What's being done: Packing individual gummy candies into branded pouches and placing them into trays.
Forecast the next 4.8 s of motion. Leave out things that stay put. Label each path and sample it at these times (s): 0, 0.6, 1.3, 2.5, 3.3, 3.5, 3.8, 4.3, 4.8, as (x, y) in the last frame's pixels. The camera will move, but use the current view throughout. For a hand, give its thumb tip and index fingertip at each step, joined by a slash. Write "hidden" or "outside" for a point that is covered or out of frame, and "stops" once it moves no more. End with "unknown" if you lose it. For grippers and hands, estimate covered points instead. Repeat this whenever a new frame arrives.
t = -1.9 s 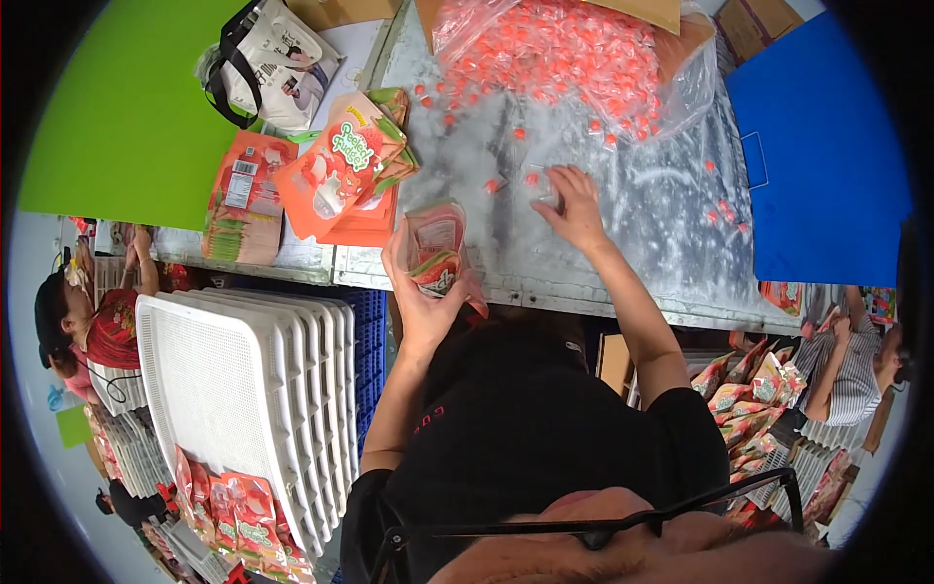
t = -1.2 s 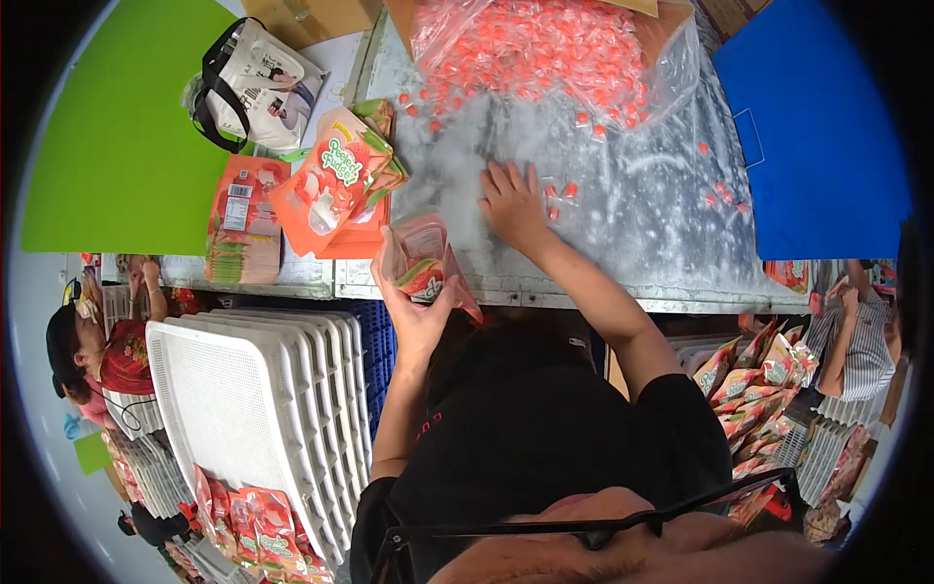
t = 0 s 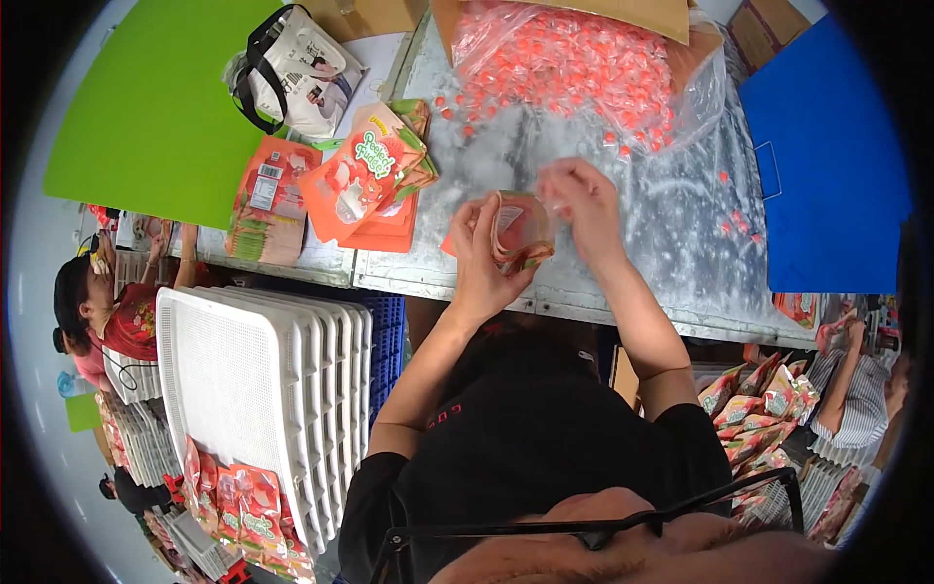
red Peeled Fudge pouch: (514, 234) (517, 224) (485, 262) (506, 231) (507, 266) (513, 272) (508, 259) (509, 260) (500, 269)
handful of wrapped red gummies: (555, 190) (518, 220) hidden hidden hidden hidden hidden hidden hidden
left hand: (531, 261)/(495, 197) (537, 258)/(493, 188) (506, 282)/(444, 233) (495, 256)/(497, 236) (490, 254)/(498, 253) (506, 251)/(517, 248) (475, 236)/(491, 236) (489, 231)/(497, 227) (481, 240)/(486, 228)
right hand: (559, 171)/(545, 168) (539, 166)/(510, 164) (488, 155)/(482, 132) (526, 252)/(515, 221) (517, 248)/(524, 232) (538, 259)/(538, 253) (543, 210)/(542, 180) (521, 236)/(515, 227) (520, 233)/(512, 225)

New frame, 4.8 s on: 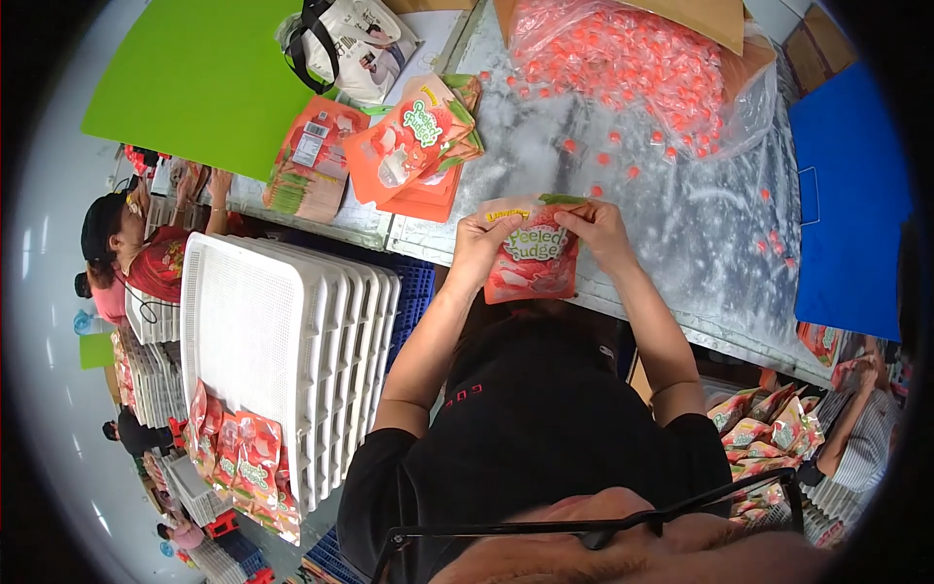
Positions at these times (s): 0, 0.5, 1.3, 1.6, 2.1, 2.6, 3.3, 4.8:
red Peeled Fudge pouch: (533, 250) (525, 242) (303, 289) (238, 439) stops
red Peeled Fudge pouch: (407, 140) (407, 140) (407, 140) (407, 140) (407, 140) (391, 144) (398, 136) (498, 232)
left hand: (518, 219)/(523, 209) (511, 209)/(520, 205) (250, 303)/(273, 286) (229, 465)/(232, 484) (242, 404)/(222, 417) (453, 128)/(420, 136) (447, 126)/(438, 131) (521, 279)/(514, 273)
right hand: (557, 217)/(549, 210) (540, 214)/(533, 202) (426, 196)/(407, 181) (506, 192)/(494, 194) (586, 197)/(582, 201) (586, 205)/(586, 199) (590, 206)/(588, 200) (536, 280)/(540, 277)

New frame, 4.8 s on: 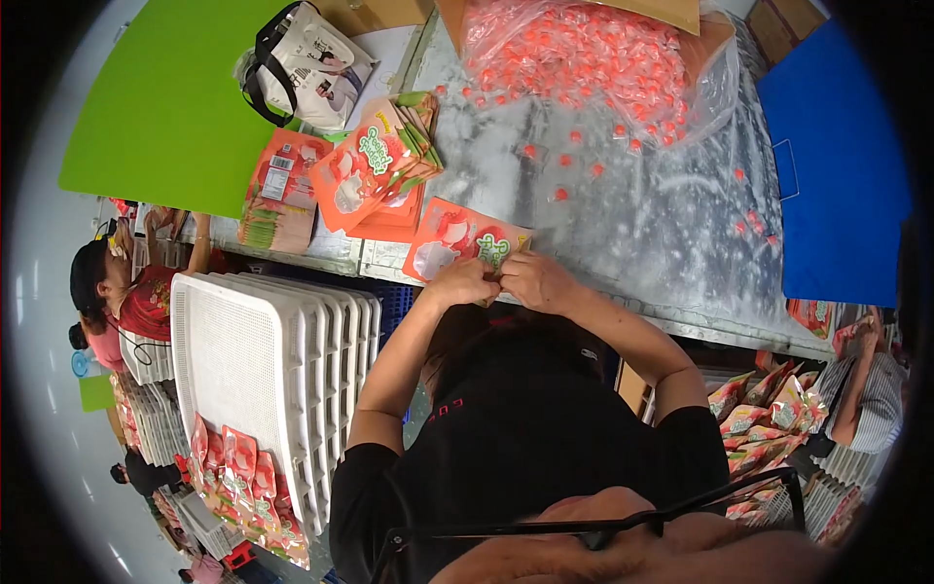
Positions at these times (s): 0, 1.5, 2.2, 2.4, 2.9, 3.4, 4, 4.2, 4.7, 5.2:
red Peeled Fudge pouch: (467, 245) (490, 293) (471, 283) (463, 280) (460, 274) (476, 252) (496, 235) (506, 230) (520, 222) (494, 240)
handful of wrapped red gummies: (565, 162) (564, 165) (558, 173) (536, 171) (544, 194) (547, 208) (528, 207) hidden hidden hidden
left hand: (495, 290)/(488, 285) (486, 321)/(500, 255) (467, 311)/(468, 239) (463, 308)/(458, 238) (459, 303)/(455, 233) (478, 282)/(465, 217) (522, 259)/(500, 192) (524, 258)/(501, 191) (529, 252)/(505, 186) (500, 269)/(472, 208)
right hand: (508, 291)/(512, 287) (567, 163)/(565, 153) (553, 158)/(556, 131) (523, 193)/(519, 155) (552, 187)/(546, 158) (543, 211)/(540, 194) (519, 187)/(522, 195) (525, 188)/(518, 186) (572, 139)/(562, 129) (588, 167)/(594, 140)

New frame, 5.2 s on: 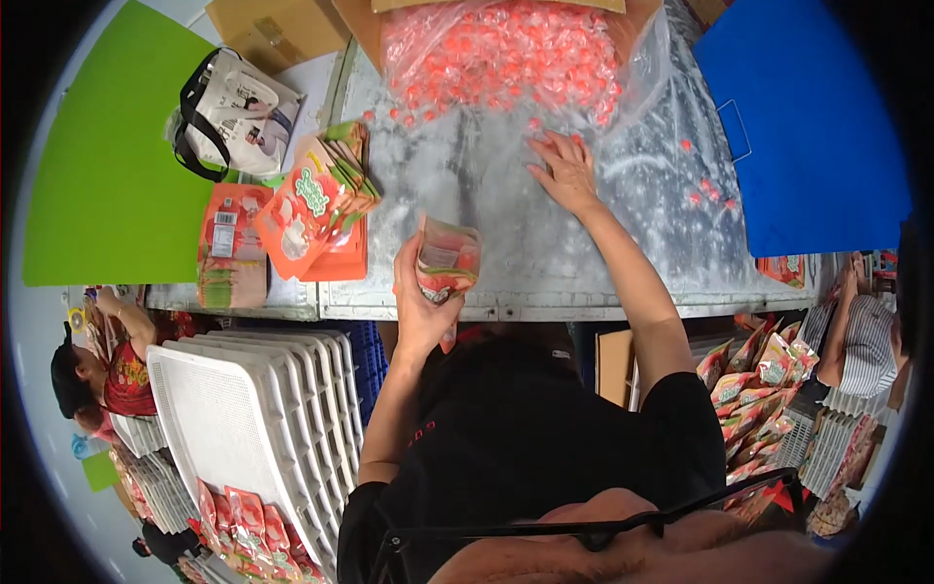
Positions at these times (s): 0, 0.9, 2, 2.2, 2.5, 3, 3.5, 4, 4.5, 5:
red Peeled Fudge pouch: (447, 263) (433, 273) (448, 267) (452, 267) (463, 269) (459, 251) (435, 266) (422, 276) stops
handful of wrapped red gummies: (556, 142) (526, 208) (540, 217) (525, 219) (493, 238) hidden hidden hidden hidden hidden
left hand: (457, 291)/(418, 236) (443, 303)/(407, 243) (454, 296)/(422, 238) (456, 293)/(441, 236) (482, 292)/(459, 231) (471, 283)/(431, 227) (449, 297)/(407, 243) (439, 302)/(395, 253) (441, 303)/(403, 252) unknown
right hand: (533, 168)/(535, 140) (558, 200)/(557, 164) (532, 223)/(529, 209) (512, 229)/(509, 221) (475, 246)/(475, 228) (502, 164)/(503, 150) (520, 147)/(521, 129) (538, 180)/(530, 159) (562, 197)/(561, 169) (530, 211)/(529, 172)

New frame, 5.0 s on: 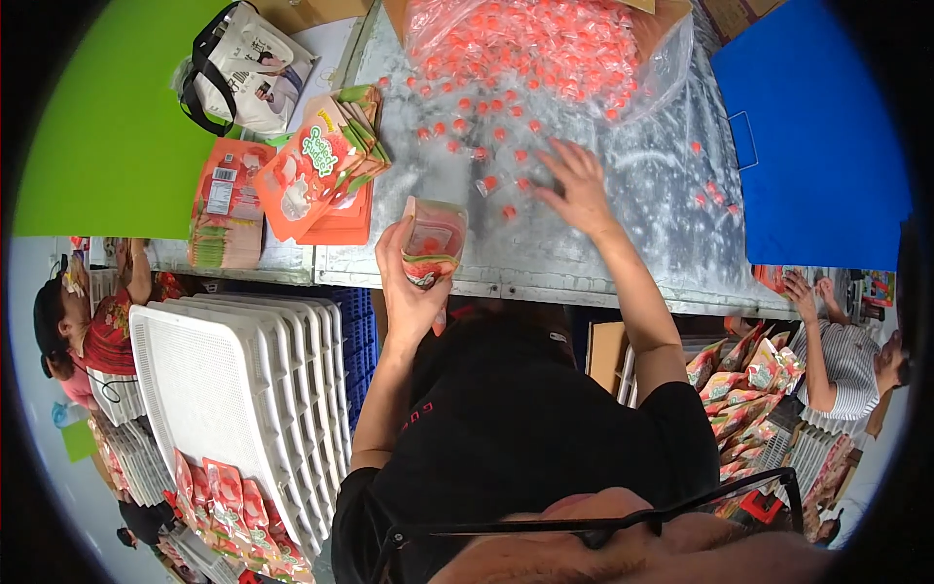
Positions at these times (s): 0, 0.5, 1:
red Peeled Fudge pouch: (433, 244) (434, 244) (464, 236)
handful of wrapped red gummies: (527, 181) (555, 188) (591, 190)
right hand: (539, 190)/(541, 152) (539, 200)/(539, 169) (576, 184)/(579, 175)

